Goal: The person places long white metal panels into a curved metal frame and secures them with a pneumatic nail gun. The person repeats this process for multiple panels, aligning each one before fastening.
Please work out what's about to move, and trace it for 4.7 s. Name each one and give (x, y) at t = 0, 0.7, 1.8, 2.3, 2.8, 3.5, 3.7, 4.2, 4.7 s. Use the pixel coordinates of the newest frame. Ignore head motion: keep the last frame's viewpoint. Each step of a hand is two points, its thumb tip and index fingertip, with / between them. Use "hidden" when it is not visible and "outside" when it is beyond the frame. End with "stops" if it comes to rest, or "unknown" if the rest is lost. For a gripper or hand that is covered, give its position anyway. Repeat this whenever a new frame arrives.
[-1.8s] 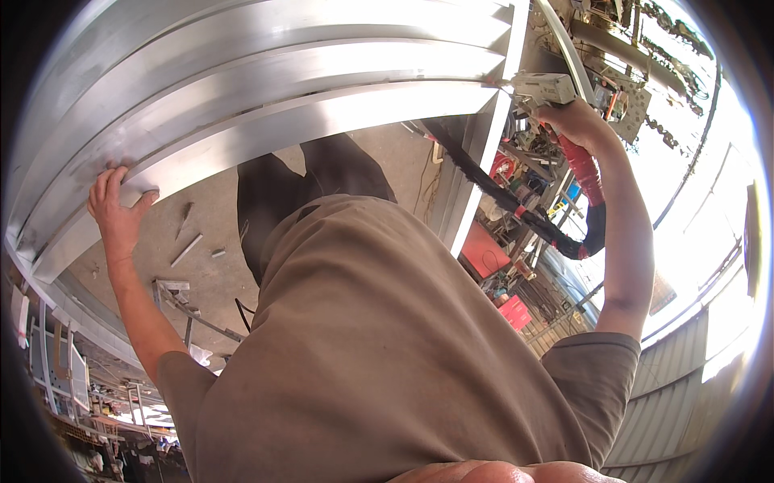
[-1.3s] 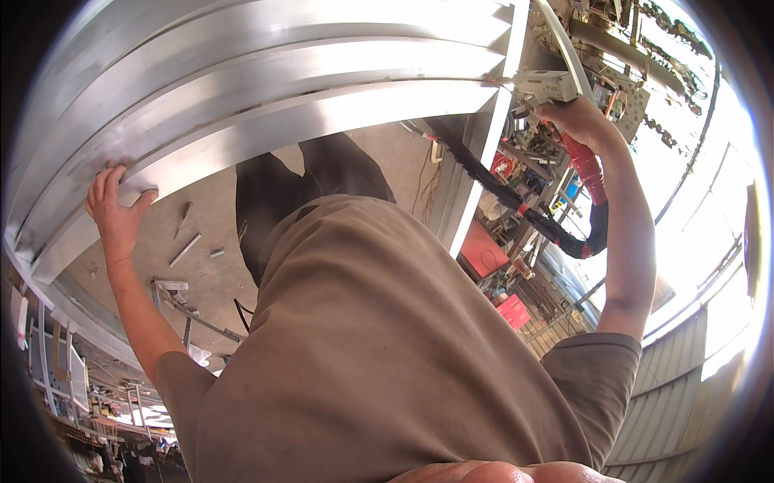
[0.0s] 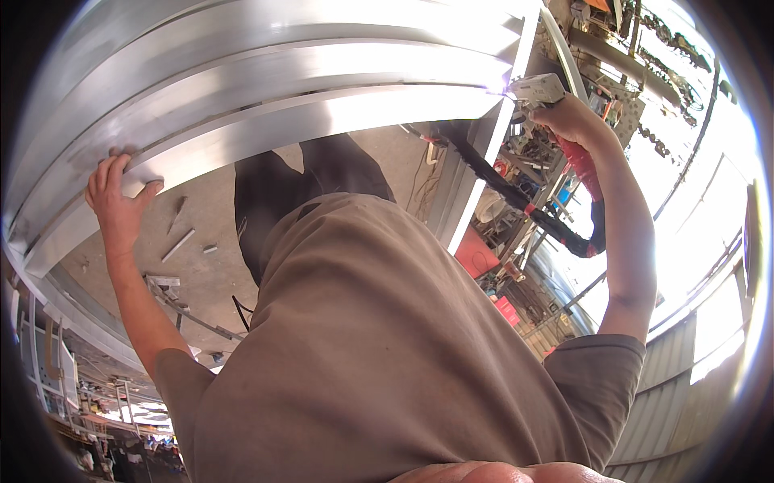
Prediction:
welding gun with red handle and black hose: (547, 97) (548, 98) (546, 92) (543, 84) (543, 82) (556, 87) (586, 103) (563, 177) (486, 180)
left hand: (149, 183)/(125, 156) (150, 184)/(126, 156) (149, 184)/(126, 157) (151, 183)/(127, 156) (151, 185)/(126, 155) (153, 184)/(128, 154) (152, 184)/(127, 155) (143, 189)/(118, 159) (161, 179)/(140, 144)
right hand: (533, 115)/(535, 114) (536, 121)/(540, 120) (534, 115)/(538, 117) (531, 107)/(535, 109) (533, 105)/(539, 108) (543, 109)/(550, 110) (567, 121)/(568, 124) (550, 178)/(546, 179) (477, 184)/(475, 185)

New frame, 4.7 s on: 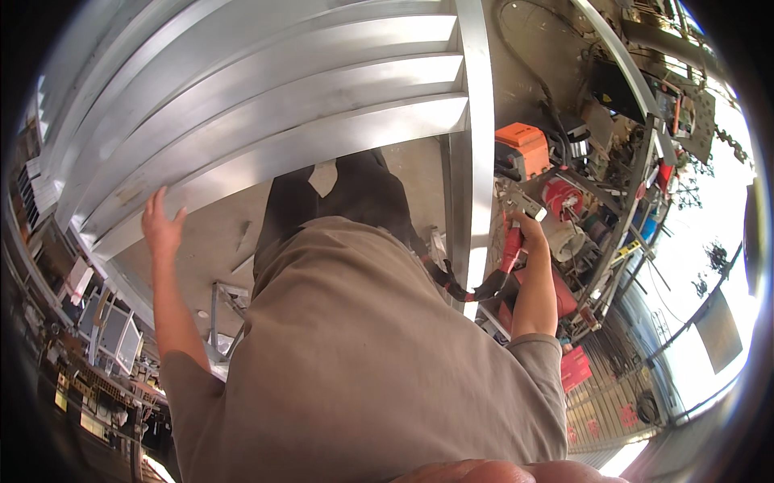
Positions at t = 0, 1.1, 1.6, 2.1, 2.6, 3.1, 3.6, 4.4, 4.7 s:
welding gun with red handle and black hose: (521, 210) (489, 244) hidden hidden hidden hidden hidden hidden hidden
long silver metal slat: hidden (179, 5) (157, 85) (166, 139) (206, 226) (236, 221) (248, 230) (243, 226) (225, 219)
left hand: (180, 210)/(163, 186) (137, 42)/(123, 9) (159, 116)/(142, 76) (184, 156)/(152, 124) (162, 250)/(148, 256) (170, 285)/(150, 278) (175, 259)/(173, 241) (207, 251)/(194, 234) (188, 237)/(177, 223)
right hand: (510, 215)/(509, 216) (505, 226)/(515, 225) (403, 111)/(420, 92) (484, 87)/(464, 81) (579, 182)/(576, 183) (583, 162)/(578, 147) (590, 222)/(583, 163) (525, 189)/(502, 171) (451, 173)/(428, 161)

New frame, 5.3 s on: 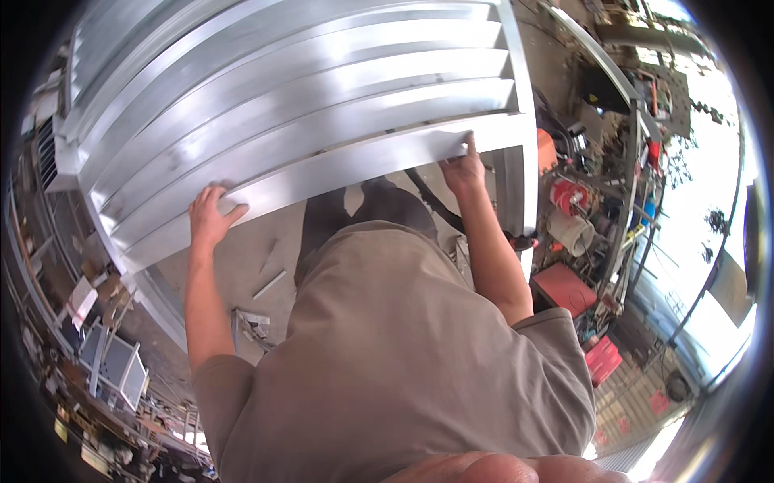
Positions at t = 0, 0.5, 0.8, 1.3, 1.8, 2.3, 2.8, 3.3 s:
welding gun with red handle and black hose: hidden hidden hidden hidden hidden hidden (533, 240) (539, 212)
long silver metal slat: (339, 168) (337, 162) (336, 162) (339, 162) (340, 161) (342, 162) (355, 152) (349, 150)
left hand: (243, 208)/(224, 191) (245, 208)/(224, 186) (246, 209)/(225, 184) (283, 199)/(269, 163) (284, 199)/(270, 165) (283, 199)/(270, 164) (267, 203)/(257, 168) (261, 204)/(252, 167)
right hand: (471, 136)/(458, 135) (464, 129)/(452, 127) (464, 128)/(451, 125) (464, 128)/(450, 123) (465, 128)/(450, 123) (489, 170)/(485, 166) (524, 214)/(517, 220) (538, 212)/(531, 214)

